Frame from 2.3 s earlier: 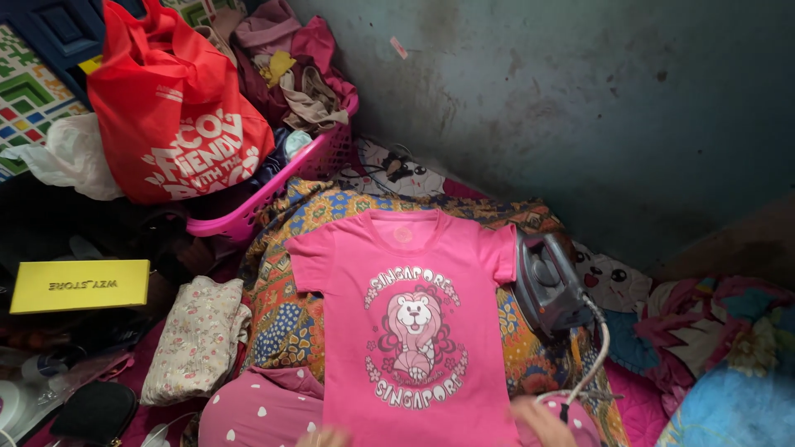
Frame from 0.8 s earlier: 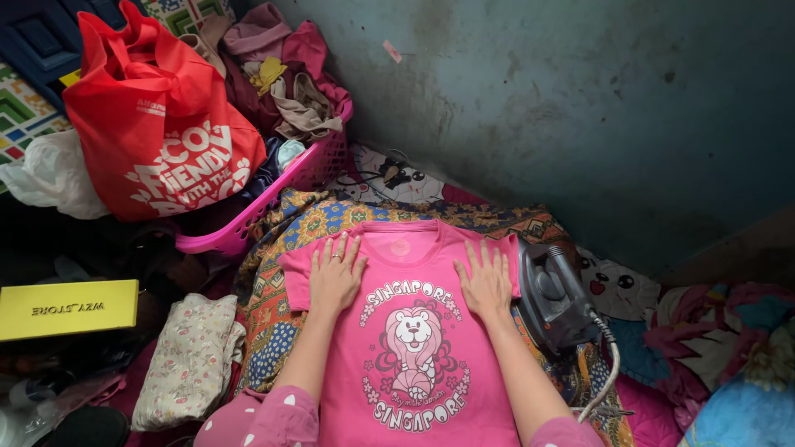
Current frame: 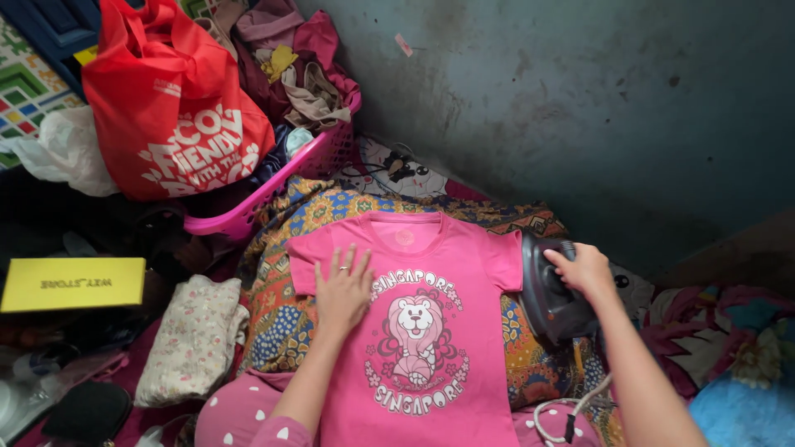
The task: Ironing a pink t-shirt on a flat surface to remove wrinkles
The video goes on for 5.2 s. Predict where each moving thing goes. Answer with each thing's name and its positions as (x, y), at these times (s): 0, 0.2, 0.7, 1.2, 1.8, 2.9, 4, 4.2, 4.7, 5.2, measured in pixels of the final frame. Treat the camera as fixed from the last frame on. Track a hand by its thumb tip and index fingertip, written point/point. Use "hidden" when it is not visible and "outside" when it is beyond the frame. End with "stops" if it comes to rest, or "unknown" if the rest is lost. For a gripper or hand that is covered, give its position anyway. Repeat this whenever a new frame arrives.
dark grey electric iron: (555, 289) (581, 284) (473, 311) (461, 269) (497, 293) (507, 324) (467, 314) (477, 317) (517, 293) (511, 324)
left hand: (374, 273)/(368, 249) (363, 271)/(358, 248) (359, 274)/(352, 250) stops
right hand: (548, 254)/(556, 258) (575, 245)/(595, 265) (465, 266)/(486, 276) (454, 226)/(473, 236) (489, 248)/(513, 257) (504, 279)/(521, 290) (453, 276)/(474, 281) (466, 282)/(490, 286) (511, 255)/(532, 264) (500, 305)/(516, 299)

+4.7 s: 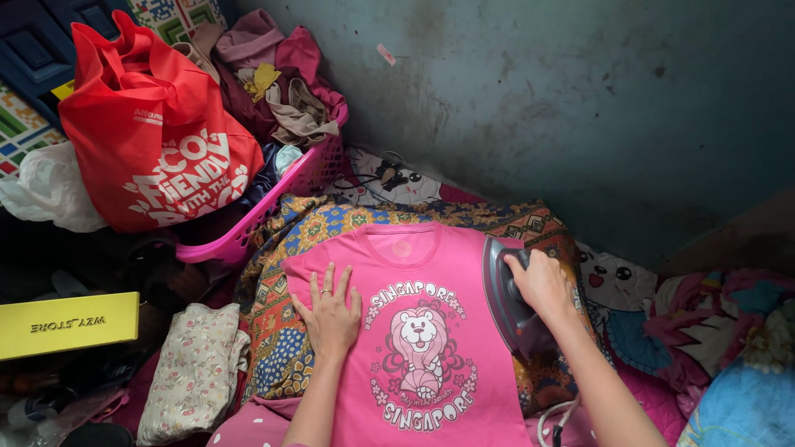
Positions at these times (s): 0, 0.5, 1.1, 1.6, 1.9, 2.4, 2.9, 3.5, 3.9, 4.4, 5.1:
dark grey electric iron: (517, 296) (513, 328) (496, 341) (474, 316) (452, 331) (397, 283) (373, 272) (347, 288) (354, 306) (395, 316) (400, 343)
left hand: (356, 291)/(346, 266) (355, 291)/(346, 266) (355, 290)/(346, 265) (354, 291)/(345, 267) (328, 279)/(318, 264) (299, 265)/(288, 277) (283, 274)/(286, 283) (280, 277)/(285, 285) (281, 279)/(285, 285) (279, 278)/(284, 286) (309, 295)/(298, 280)
right hand: (508, 257)/(529, 265) (501, 309)/(517, 301) (494, 339)/(511, 323) (452, 291)/(465, 283) (437, 314)/(457, 308) (381, 258)/(393, 253) (352, 243)/(368, 234) (326, 262)/(342, 248) (336, 287)/(350, 273) (381, 305)/(395, 288) (390, 349)/(407, 329)

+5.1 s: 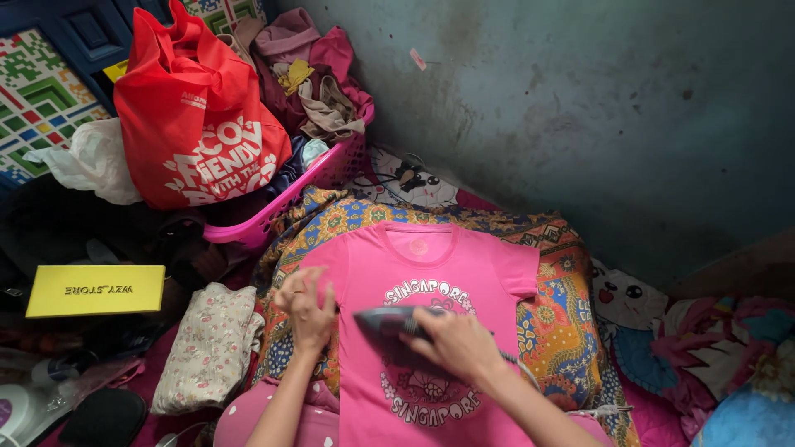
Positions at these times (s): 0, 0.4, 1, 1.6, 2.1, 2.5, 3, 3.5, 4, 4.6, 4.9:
dark grey electric iron: (414, 337) (406, 388) (415, 430) (468, 370) (518, 361) (510, 360) (509, 272) (530, 285) (530, 285) (519, 279) (510, 280)
left hand: (327, 283)/(318, 267) (347, 295)/(341, 278) (346, 294)/(339, 277) (367, 290)/(363, 270) stops
right hand: (404, 341)/(421, 323) (401, 407)/(412, 384) outside/(419, 446) (466, 369)/(479, 353) (523, 343)/(537, 343) (515, 339)/(532, 334) (504, 234)/(524, 240) (522, 254)/(539, 254) (526, 249)/(542, 256) (511, 241)/(530, 251) (503, 255)/(519, 253)

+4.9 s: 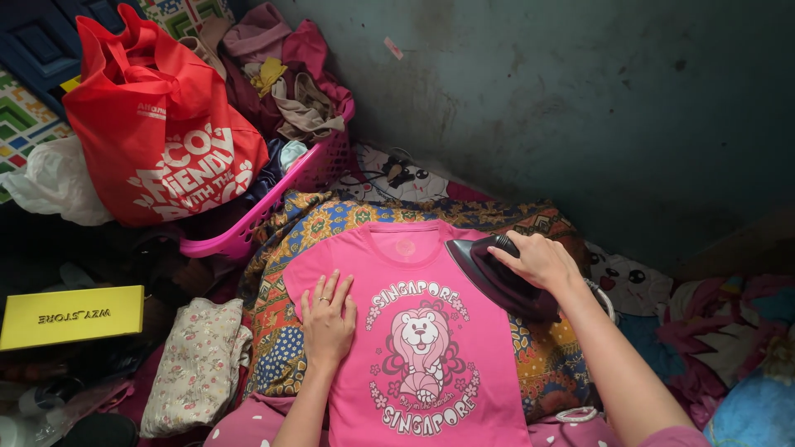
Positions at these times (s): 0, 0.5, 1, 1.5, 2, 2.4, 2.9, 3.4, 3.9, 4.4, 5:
dark grey electric iron: (501, 274) (505, 272) (516, 322) (519, 379) (483, 351) (424, 299) (445, 273) (473, 264) (482, 284) (488, 331) (415, 319)
left hand: (350, 299)/(348, 276) (349, 298)/(346, 276) (349, 297)/(346, 275) (349, 297)/(346, 274) (349, 296)/(346, 273) (349, 298)/(346, 275) (349, 296)/(346, 275) (348, 296)/(346, 275) (348, 297)/(346, 275) (346, 296)/(345, 275) (325, 296)/(314, 279)
right hand: (491, 250)/(509, 245) (502, 228)/(521, 238) (516, 297)/(534, 290) (530, 405)/(542, 381) (482, 353)/(496, 332) (405, 274)/(432, 270) (432, 238)/(453, 238) (464, 224)/(486, 229) (474, 247)/(495, 251) (485, 307)/(501, 303) (398, 291)/(412, 282)

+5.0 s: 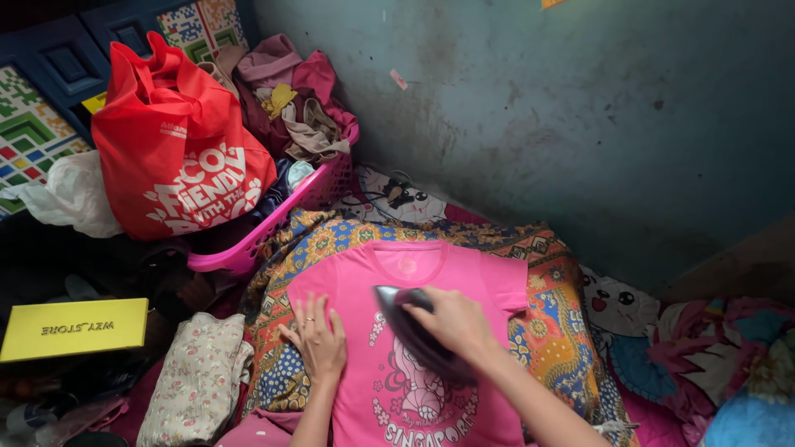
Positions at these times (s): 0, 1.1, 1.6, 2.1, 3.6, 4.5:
dark grey electric iron: (422, 333) (352, 289) (358, 308) (367, 322) (467, 300) (499, 316)
left hand: (332, 311)/(322, 295) (291, 318)/(282, 313) (280, 320)/(279, 313) (284, 317)/(289, 312) (320, 311)/(312, 312) (317, 313)/(312, 310)
right hand: (407, 305)/(419, 297) (323, 271)/(347, 263) (325, 294)/(347, 283) (346, 306)/(364, 292) (458, 264)/(480, 269) (501, 276)/(516, 289)

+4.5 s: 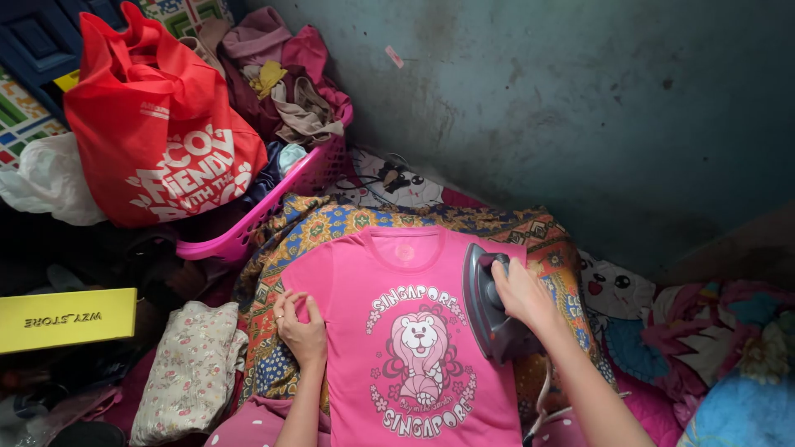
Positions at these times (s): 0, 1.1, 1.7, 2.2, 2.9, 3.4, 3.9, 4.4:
dark grey electric iron: (496, 302) (515, 327) (463, 362) (453, 411) (416, 440) (495, 376) (575, 311) (561, 302)
left hand: (311, 300)/(306, 297) (349, 290)/(341, 265) stops
right hand: (499, 262)/(513, 274) (507, 291)/(526, 295) (458, 365)/(474, 347) outside/(462, 424) outside unknown

